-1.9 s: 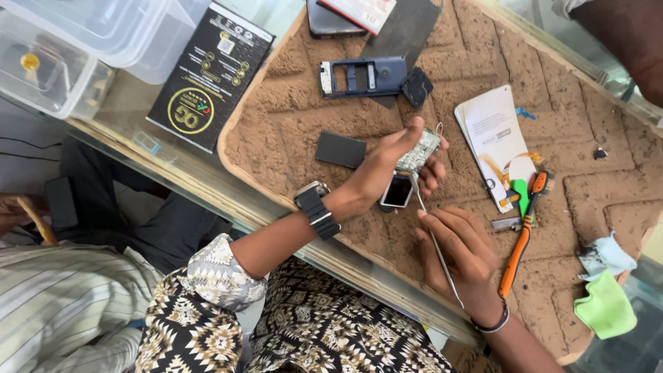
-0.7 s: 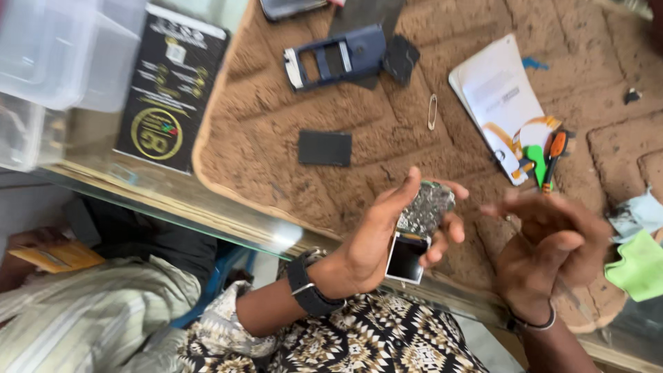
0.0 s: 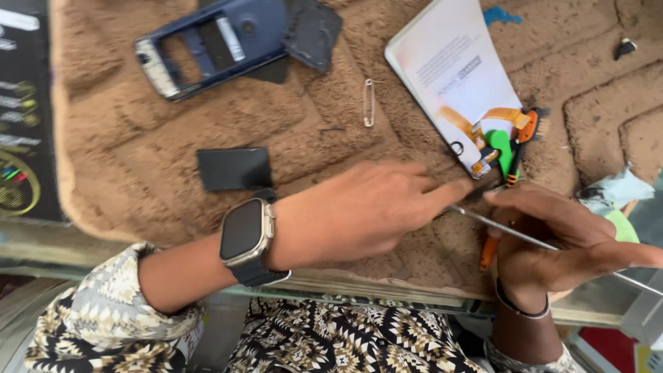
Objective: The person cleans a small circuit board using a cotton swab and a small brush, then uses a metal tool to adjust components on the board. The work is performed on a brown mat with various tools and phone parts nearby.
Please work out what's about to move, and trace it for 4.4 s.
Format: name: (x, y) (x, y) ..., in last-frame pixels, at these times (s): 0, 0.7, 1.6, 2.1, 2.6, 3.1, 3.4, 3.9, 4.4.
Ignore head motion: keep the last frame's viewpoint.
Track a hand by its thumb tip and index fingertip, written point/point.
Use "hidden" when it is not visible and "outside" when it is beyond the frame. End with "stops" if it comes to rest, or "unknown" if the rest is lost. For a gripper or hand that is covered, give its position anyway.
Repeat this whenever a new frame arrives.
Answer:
green phone circuit board with small screen: (401, 229) (430, 195) (397, 178) (380, 183) (332, 184) (353, 198) (362, 183) (366, 165) (366, 173)
thin metal pry tool: (554, 249) (541, 252) (484, 286) (496, 288) (438, 295) (444, 269) (453, 262) (476, 244) (426, 248)
left hand: (399, 213)/(466, 176) (418, 207)/(457, 156) (400, 198)/(443, 147) (402, 172)/(436, 114) (319, 96)/(394, 139) (329, 144)/(400, 177) (348, 143)/(405, 173) (360, 123)/(408, 151) (349, 107)/(409, 146)
right hand: (631, 269)/(498, 210) (515, 217)/(521, 203) (468, 255)/(462, 199) (467, 236)/(484, 215) (428, 296)/(468, 230) (428, 223)/(441, 207) (411, 211)/(425, 192) (424, 205)/(431, 194) (438, 275)/(461, 284)

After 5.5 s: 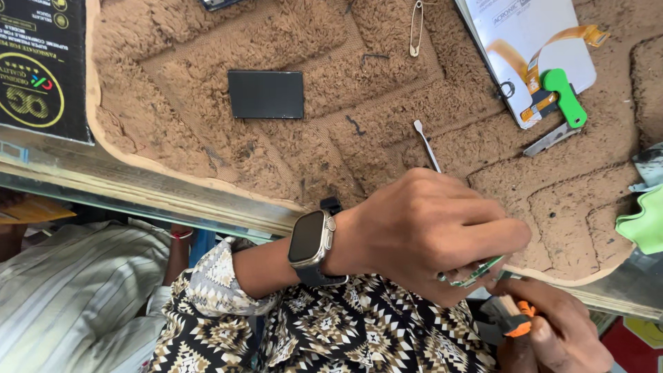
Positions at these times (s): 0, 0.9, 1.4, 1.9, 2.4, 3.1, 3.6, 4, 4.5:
green phone circuit board with small screen: (477, 271) (475, 248) (464, 253) (461, 250) (461, 248) (457, 251) (456, 251) (455, 248) (447, 255)
orange and black toothbrush: (521, 319) (492, 280) (538, 301) (503, 304) (518, 276) (492, 283) (487, 279) (471, 281) (457, 288)
left hand: (493, 259)/(505, 241) (499, 249)/(492, 222) (482, 235)/(481, 217) (477, 238)/(487, 218) (487, 233)/(486, 220) (484, 242)/(482, 217) (491, 233)/(487, 210) (489, 238)/(487, 201) (477, 216)/(486, 204)
right hand: (517, 321)/(522, 307) (500, 275)/(505, 272) (524, 281)/(543, 273) (519, 301)/(510, 282) (510, 263)/(521, 246) (487, 279)/(503, 270) (480, 272)/(490, 263) (473, 267)/(480, 267) (457, 274)/(468, 277)

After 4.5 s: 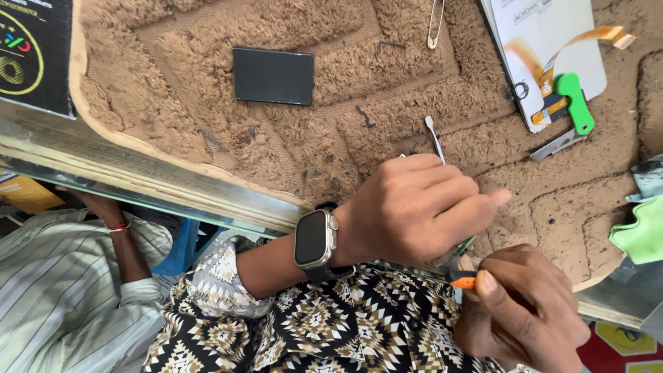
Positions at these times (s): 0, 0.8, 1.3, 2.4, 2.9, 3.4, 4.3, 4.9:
green phone circuit board with small screen: (463, 249) (475, 272) (485, 257) (490, 246) (486, 243) (479, 257) (483, 259) (456, 236)
orange and black toothbrush: (469, 283) (539, 281) (509, 286) (517, 281) (475, 271) (522, 253) (559, 257) (566, 249)
left hand: (497, 208)/(508, 196) (522, 207)/(481, 239) (530, 206)/(488, 238) (553, 231)/(500, 241) (539, 207)/(493, 223) (543, 210)/(503, 230) (546, 218)/(513, 232) (501, 205)/(477, 218)
right hand: (467, 269)/(483, 272) (549, 291)/(575, 291) (482, 278)/(512, 304) (552, 311)/(605, 276) (508, 296)/(529, 256) (543, 267)/(564, 250) (539, 281)/(558, 277) (536, 262)/(560, 264)

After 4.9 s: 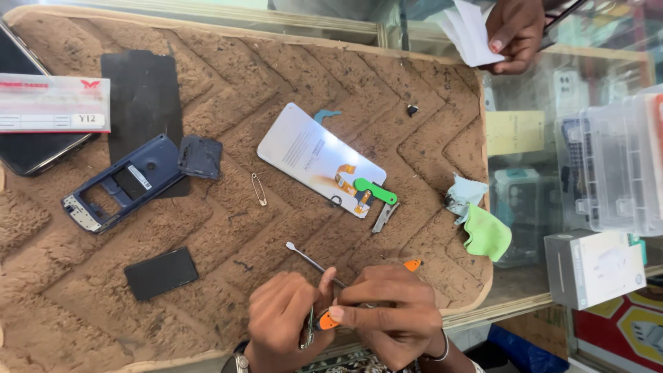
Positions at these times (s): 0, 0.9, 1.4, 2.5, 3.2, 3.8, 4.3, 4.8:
green phone circuit board with small screen: (309, 327) (284, 276) (291, 282) (300, 280) (292, 277) (286, 283) (267, 257) (267, 256)
orange and black toothbrush: (368, 295) (379, 262) (340, 275) (381, 278) (434, 216) (325, 228) stops
tiny black phone component: (411, 109) (411, 109) (411, 109) (411, 109) (411, 109) (417, 143) (375, 189) (331, 236)
left hand: (327, 290)/(311, 308) (244, 205)/(324, 246) (270, 221)/(321, 271) (274, 228)/(316, 277) (266, 223)/(305, 276) (288, 226)/(311, 265) (310, 251)/(316, 241) (312, 254)/(313, 240)
right hand: (347, 315)/(332, 312) (344, 253)/(337, 237) (337, 256)/(325, 254) (337, 266)/(321, 260) (384, 179)/(389, 172) (414, 148)/(415, 135) (329, 240)/(338, 216) (324, 241)/(327, 233)

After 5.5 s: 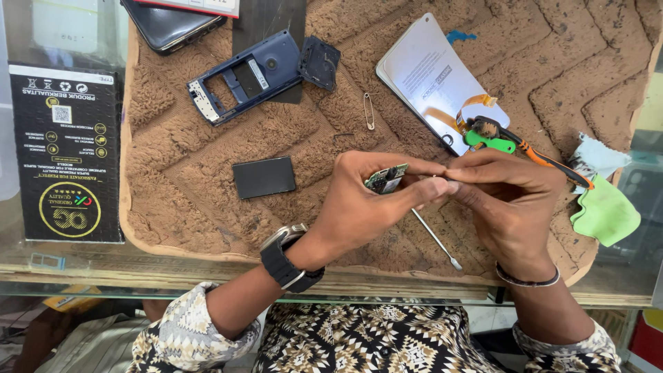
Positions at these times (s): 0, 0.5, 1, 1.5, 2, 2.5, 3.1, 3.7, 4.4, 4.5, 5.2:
green phone circuit board with small screen: (385, 180) (402, 187) (393, 184) (394, 185) (402, 193) (404, 203) (405, 196) (409, 189) (408, 184) (407, 185) (410, 190)
tiny black phone component: (447, 182) (449, 190) (447, 190) (445, 190) (457, 196) (446, 208) (421, 175) (425, 172) (430, 168) (429, 169) (441, 157)
left hand: (438, 184)/(444, 172) (441, 188)/(446, 182) (436, 188)/(440, 174) (433, 197)/(445, 164) (448, 208)/(452, 179) (444, 219)/(452, 162) (411, 213)/(442, 143) (415, 205)/(439, 134) (419, 199)/(449, 134) (418, 201)/(450, 136) (420, 200)/(439, 129)
right hand: (452, 184)/(456, 175) (500, 154)/(502, 149) (450, 190)/(453, 175) (452, 192)/(478, 163) (473, 191)/(485, 173) (467, 224)/(460, 197) (441, 188)/(439, 172) (438, 172)/(442, 157) (442, 181)/(442, 165) (442, 181)/(441, 166) (427, 178)/(438, 156)

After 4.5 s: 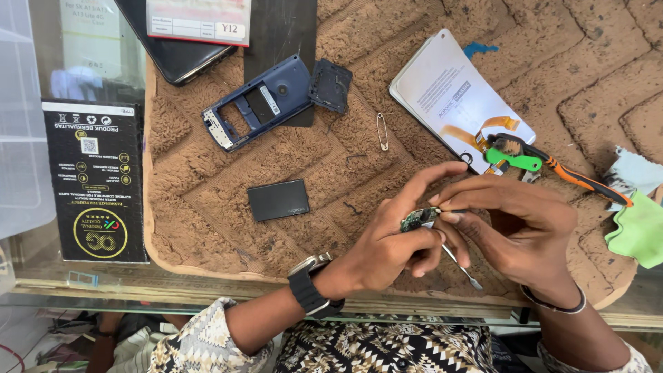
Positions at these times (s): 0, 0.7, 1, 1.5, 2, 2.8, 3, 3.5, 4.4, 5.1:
green phone circuit board with small screen: (418, 219) (422, 222) (424, 215) (420, 224) (413, 226) (405, 236) (396, 233) (394, 237) (401, 242) (378, 222)
tiny black phone component: (439, 210) (449, 199) (454, 193) (456, 193) (469, 204) (451, 211) (437, 217) (431, 216) (430, 215) (454, 209)
left hand: (430, 237)/(463, 168) (433, 232)/(452, 160) (438, 229)/(454, 162) (449, 227)/(459, 171) (427, 222)/(440, 202) (377, 175)/(427, 232) (370, 179)/(419, 233) (369, 194)/(415, 249) (383, 195)/(417, 254) (353, 151)/(402, 195)
right hand: (456, 213)/(455, 198) (440, 210)/(451, 189) (446, 199)/(478, 159) (462, 200)/(466, 166) (473, 200)/(486, 190) (452, 207)/(468, 195) (443, 213)/(448, 206) (434, 212)/(441, 205) (439, 209)/(445, 210) (462, 210)/(473, 213)

